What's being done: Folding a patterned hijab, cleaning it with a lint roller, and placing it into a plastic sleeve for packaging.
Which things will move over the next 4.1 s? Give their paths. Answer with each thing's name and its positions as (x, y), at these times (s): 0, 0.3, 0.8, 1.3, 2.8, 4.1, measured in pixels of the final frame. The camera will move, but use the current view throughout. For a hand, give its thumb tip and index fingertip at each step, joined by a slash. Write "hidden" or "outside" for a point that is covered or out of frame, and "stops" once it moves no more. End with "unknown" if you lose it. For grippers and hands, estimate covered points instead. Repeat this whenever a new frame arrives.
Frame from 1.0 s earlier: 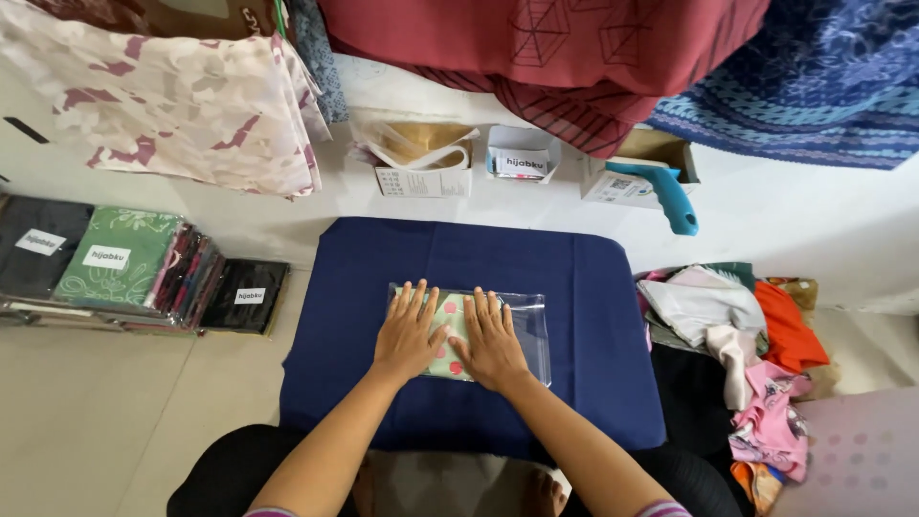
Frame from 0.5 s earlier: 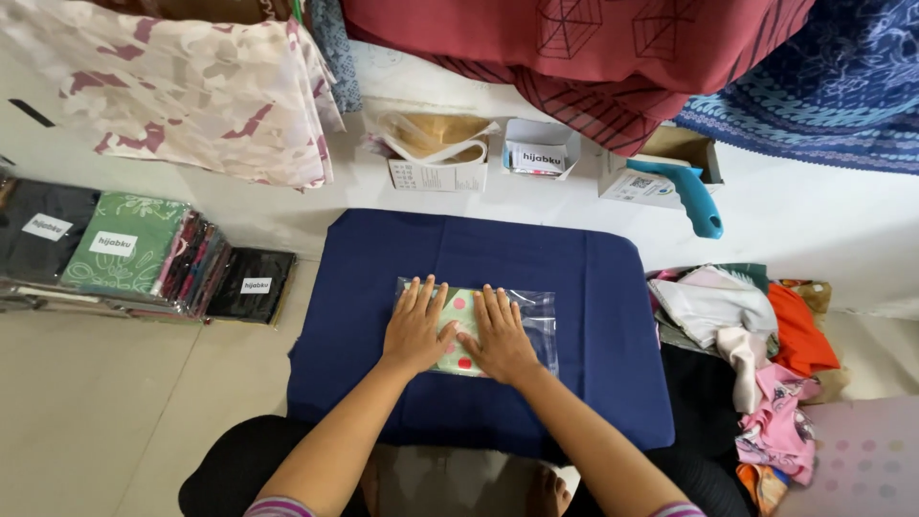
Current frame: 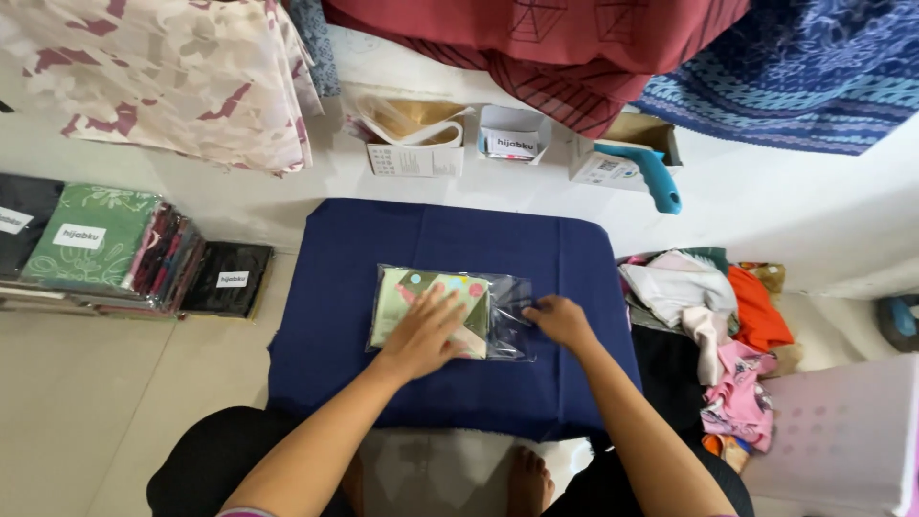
left hand: (464, 346)/(468, 307) (484, 359)/(488, 319) (480, 338)/(485, 309) (487, 347)/(487, 309) (425, 317)/(402, 279) (427, 314)/(406, 275)
right hand: (526, 310)/(538, 304) (520, 321)/(523, 317) (523, 305)/(521, 311) (512, 321)/(508, 313) (548, 299)/(587, 283) (550, 324)/(553, 294)

